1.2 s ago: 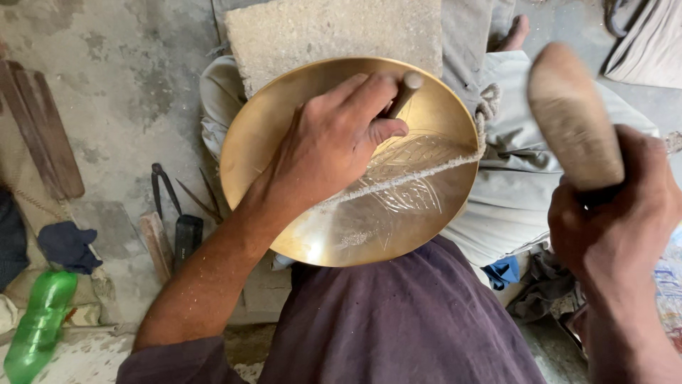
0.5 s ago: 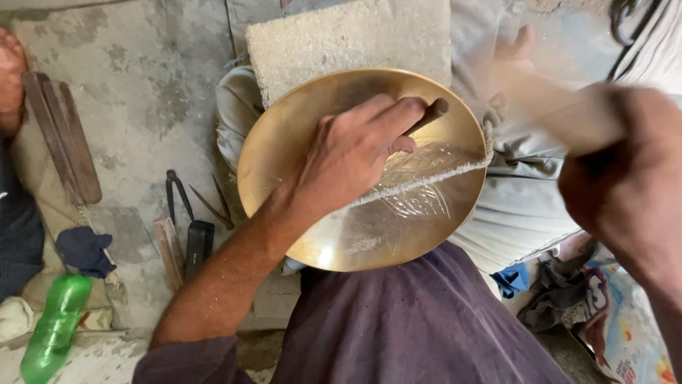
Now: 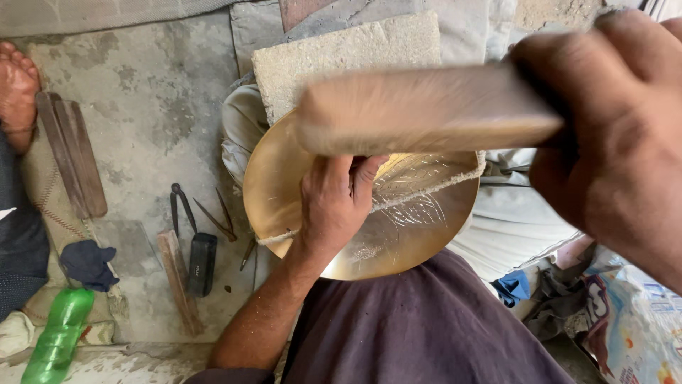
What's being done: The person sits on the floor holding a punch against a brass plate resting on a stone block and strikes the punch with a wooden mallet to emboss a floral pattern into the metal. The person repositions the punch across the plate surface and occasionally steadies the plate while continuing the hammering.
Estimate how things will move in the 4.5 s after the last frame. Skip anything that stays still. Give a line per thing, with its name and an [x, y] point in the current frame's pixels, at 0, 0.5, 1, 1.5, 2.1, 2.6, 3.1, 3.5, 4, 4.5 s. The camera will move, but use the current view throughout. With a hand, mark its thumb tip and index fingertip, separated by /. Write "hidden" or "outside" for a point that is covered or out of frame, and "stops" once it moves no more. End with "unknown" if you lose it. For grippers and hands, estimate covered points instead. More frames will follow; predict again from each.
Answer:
wooden mallet: [469, 107] [548, 138] [623, 133] [481, 127] [457, 103] [449, 97] [548, 146] [544, 215] [534, 143] [511, 149]
metal punch: [386, 134] [355, 132] [417, 144] [381, 150] [341, 158] [349, 156] [409, 152] [432, 168] [399, 140] [404, 144]
left hand: [385, 156]/[363, 145] [380, 145]/[360, 130] [403, 167]/[414, 135] [381, 162]/[364, 146] [367, 159]/[347, 156] [373, 160]/[355, 154] [399, 162]/[410, 146] [407, 176]/[430, 169] [404, 155]/[407, 114] [400, 161]/[406, 131]
right hand: [561, 123]/[529, 64] [568, 174]/[588, 123] [556, 179]/[587, 137] [552, 153]/[544, 89] [537, 105]/[508, 64] [520, 122]/[513, 49] [557, 177]/[557, 144] [522, 220]/[552, 211] [534, 176]/[558, 145] [567, 180]/[558, 143]

